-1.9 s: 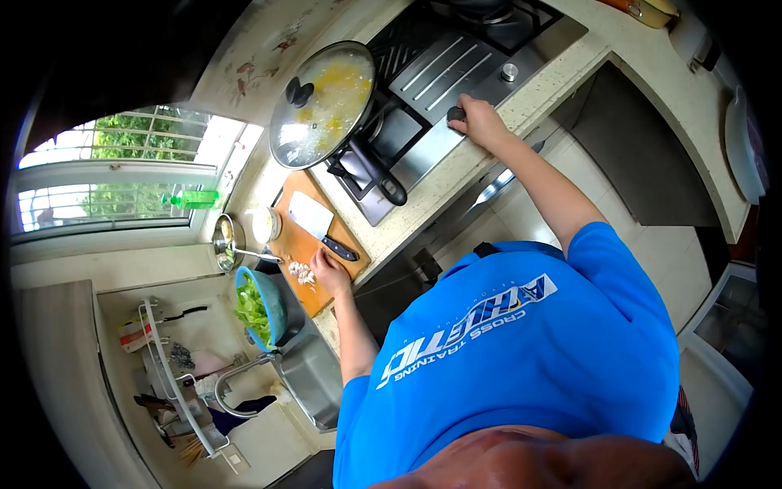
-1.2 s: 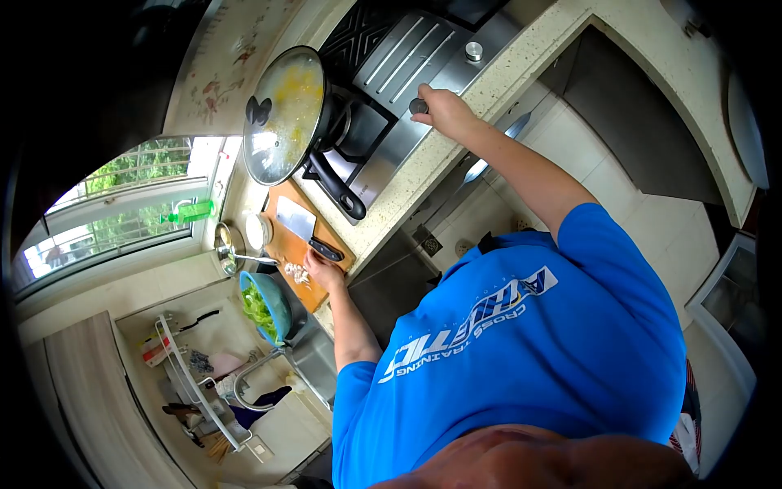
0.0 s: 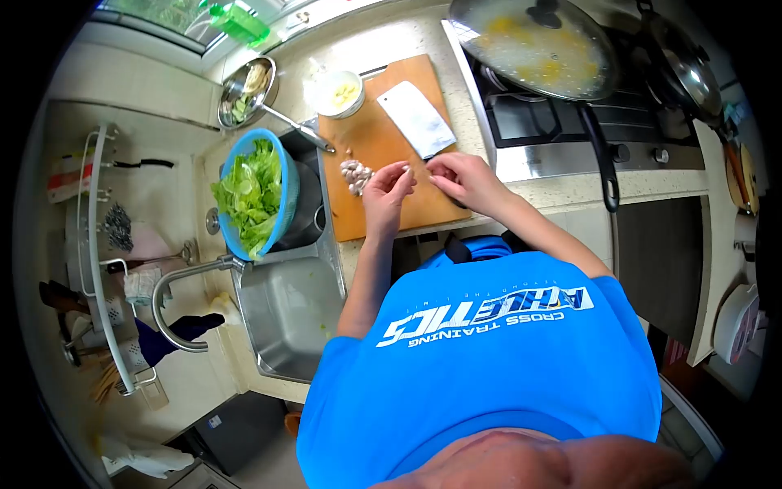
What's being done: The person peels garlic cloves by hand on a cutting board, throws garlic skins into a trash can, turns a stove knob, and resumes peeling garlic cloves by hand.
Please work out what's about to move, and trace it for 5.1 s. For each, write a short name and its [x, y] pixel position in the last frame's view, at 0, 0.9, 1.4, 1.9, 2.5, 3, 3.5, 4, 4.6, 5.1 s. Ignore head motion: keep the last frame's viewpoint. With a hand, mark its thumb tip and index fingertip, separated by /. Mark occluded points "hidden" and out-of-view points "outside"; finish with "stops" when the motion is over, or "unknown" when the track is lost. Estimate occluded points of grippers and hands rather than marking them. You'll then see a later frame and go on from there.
garlic clove: [407, 169] [380, 171] [385, 169] stops
left hand: [406, 172]/[405, 164] [376, 175]/[378, 164] [381, 171]/[382, 169] [385, 170]/[384, 168] [384, 171]/[379, 171] [383, 171]/[376, 167] [379, 170]/[378, 165] [388, 176]/[391, 172] [382, 170]/[389, 171] [379, 171]/[378, 170]
right hand: [433, 179]/[435, 171] [382, 174]/[388, 176] [393, 173]/[392, 173] [394, 171]/[392, 173] [397, 172]/[393, 173] [392, 167]/[391, 168] [392, 170]/[389, 169] [396, 169]/[396, 168] [394, 169]/[390, 166] [390, 169]/[385, 161]

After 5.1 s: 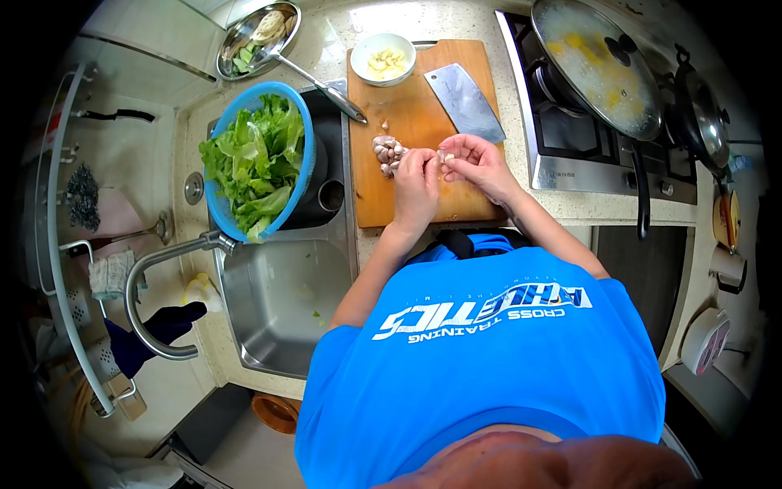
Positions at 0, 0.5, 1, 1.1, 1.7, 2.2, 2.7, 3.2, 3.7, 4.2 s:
cleaver with black handle: [469, 112] [469, 112] [469, 112] [469, 112] [469, 112] [469, 112] [469, 112] [478, 117] [487, 161] [490, 135]
small garlic clove: [384, 125] [384, 125] [381, 127] [389, 127] [408, 138] [437, 148] [445, 147] [453, 146] hidden hidden
left hand: [438, 158]/[435, 157] [406, 162]/[410, 164] [386, 173]/[387, 160] [382, 169]/[383, 159] [410, 145]/[408, 142] [437, 152]/[432, 149] [431, 169]/[427, 165] [450, 164]/[451, 156] [441, 186]/[444, 180] [455, 160]/[457, 153]
right hand: [450, 159]/[443, 147] [458, 144]/[451, 140] [390, 128]/[388, 122] [396, 126]/[395, 122] [417, 137]/[412, 142] [465, 116]/[452, 112] [447, 91]/[443, 79] [501, 181]/[506, 161] [515, 221]/[522, 215] [503, 197]/[517, 198]

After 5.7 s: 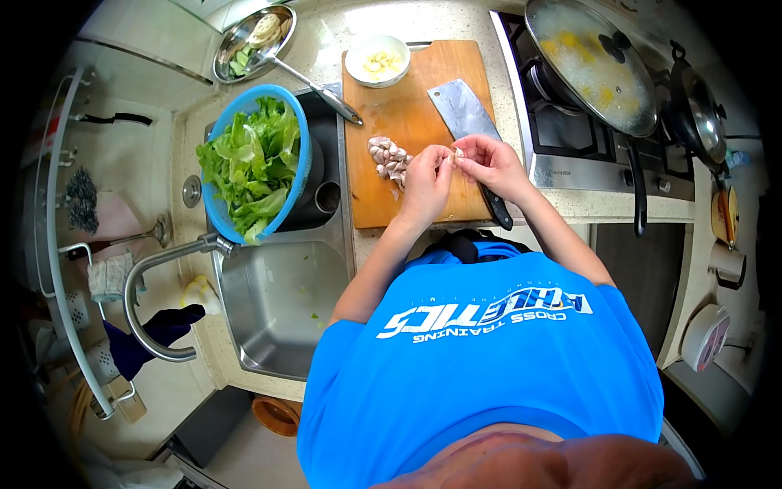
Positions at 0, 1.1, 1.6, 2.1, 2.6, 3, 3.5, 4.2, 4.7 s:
small garlic clove: [458, 153] [453, 157] [447, 153] [430, 152] [424, 143] [421, 97] hidden hidden hidden
slim garlic clove: hidden hidden hidden hidden hidden hidden hidden [417, 154] [463, 139]
left hand: [450, 158]/[450, 157] [446, 160]/[445, 157] [440, 159]/[438, 158] [423, 158]/[423, 158] [411, 158]/[412, 157] [402, 157]/[405, 157] [367, 164]/[369, 158] [424, 177]/[426, 167] [434, 153]/[434, 151]
right hand: [460, 157]/[455, 151] [461, 159]/[451, 155] [449, 156]/[440, 149] [435, 152]/[421, 153] [435, 138]/[420, 139] [429, 95]/[418, 94] [421, 160]/[417, 154] [430, 157]/[434, 151] [482, 184]/[500, 174]

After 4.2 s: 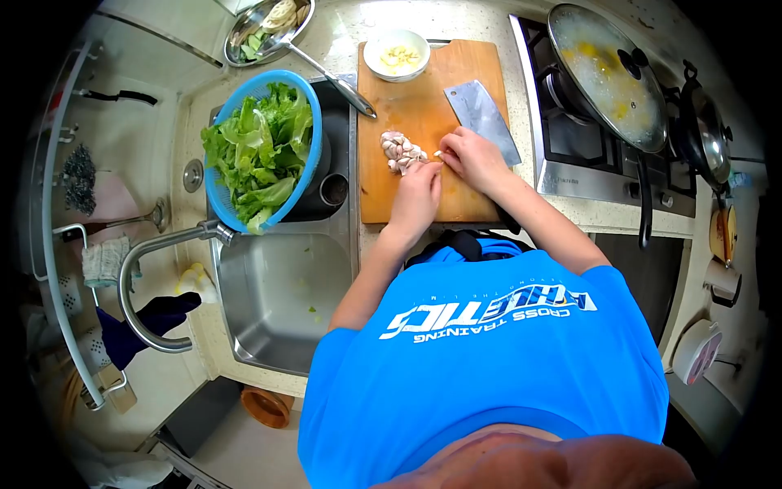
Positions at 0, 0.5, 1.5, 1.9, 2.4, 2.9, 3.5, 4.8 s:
cleaver with black handle: [486, 130] [493, 137] [520, 156] [527, 143] [511, 171] [509, 132] [494, 111] [494, 111]
slim garlic clove: [439, 153] [488, 141] [488, 141] [488, 141] [488, 141] [488, 141] [499, 154] [491, 149]
left hand: [437, 175]/[440, 165] [448, 153]/[449, 150] [443, 131]/[439, 130] [467, 138]/[464, 135] [446, 128]/[441, 127] [479, 147]/[474, 142] [469, 152]/[465, 151] [467, 153]/[469, 151]
right hand: [444, 156]/[448, 150] [494, 187]/[512, 179] [526, 208]/[533, 205] [528, 191]/[535, 192] [525, 216]/[532, 210] [516, 175]/[522, 171] [494, 158]/[492, 154] [482, 158]/[476, 152]

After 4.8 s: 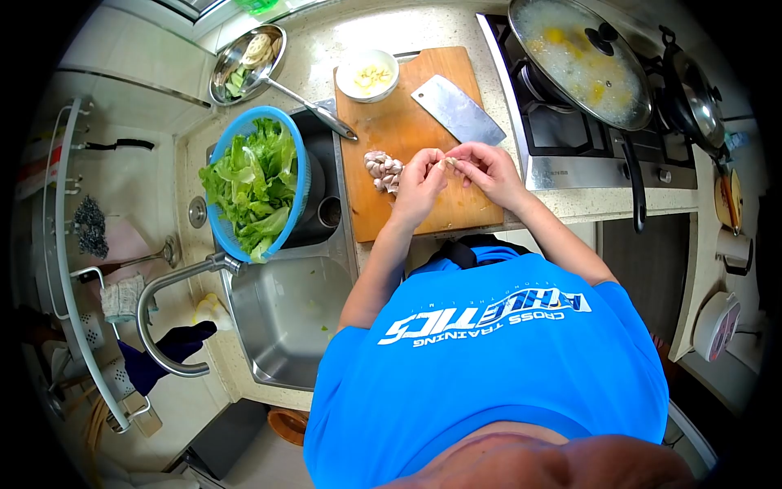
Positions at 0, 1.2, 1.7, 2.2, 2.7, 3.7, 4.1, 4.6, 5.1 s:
slim garlic clove: [450, 160] [443, 165] [442, 160] [441, 160] [439, 161] [438, 165] [435, 161] [436, 157] [429, 158]
left hand: [444, 163]/[446, 160] [439, 170]/[442, 168] [438, 166]/[436, 164] [436, 167]/[434, 164] [433, 170]/[433, 165] [430, 169]/[429, 168] [431, 166]/[429, 164] [435, 165]/[433, 165] [430, 163]/[430, 159]
right hand: [458, 166]/[451, 160] [452, 164]/[450, 159] [448, 166]/[440, 152] [448, 164]/[441, 152] [448, 163]/[441, 152] [447, 163]/[442, 155] [445, 164]/[438, 154] stops

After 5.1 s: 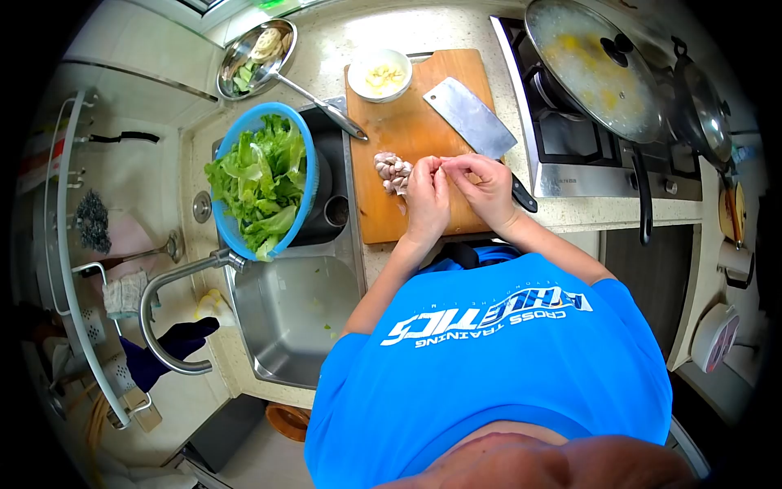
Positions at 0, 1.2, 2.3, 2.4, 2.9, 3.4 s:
slim garlic clove: [441, 163] [393, 170] [395, 51] [395, 50] hidden hidden
left hand: [441, 168]/[441, 163] [388, 175]/[386, 174] [364, 183]/[358, 178] [367, 184]/[362, 178] [357, 178]/[366, 172] [354, 188]/[359, 178]
right hand: [453, 168]/[451, 162] [405, 169]/[396, 164] [393, 56]/[403, 48] [392, 53]/[402, 48] [379, 51]/[375, 56] [388, 184]/[371, 188]

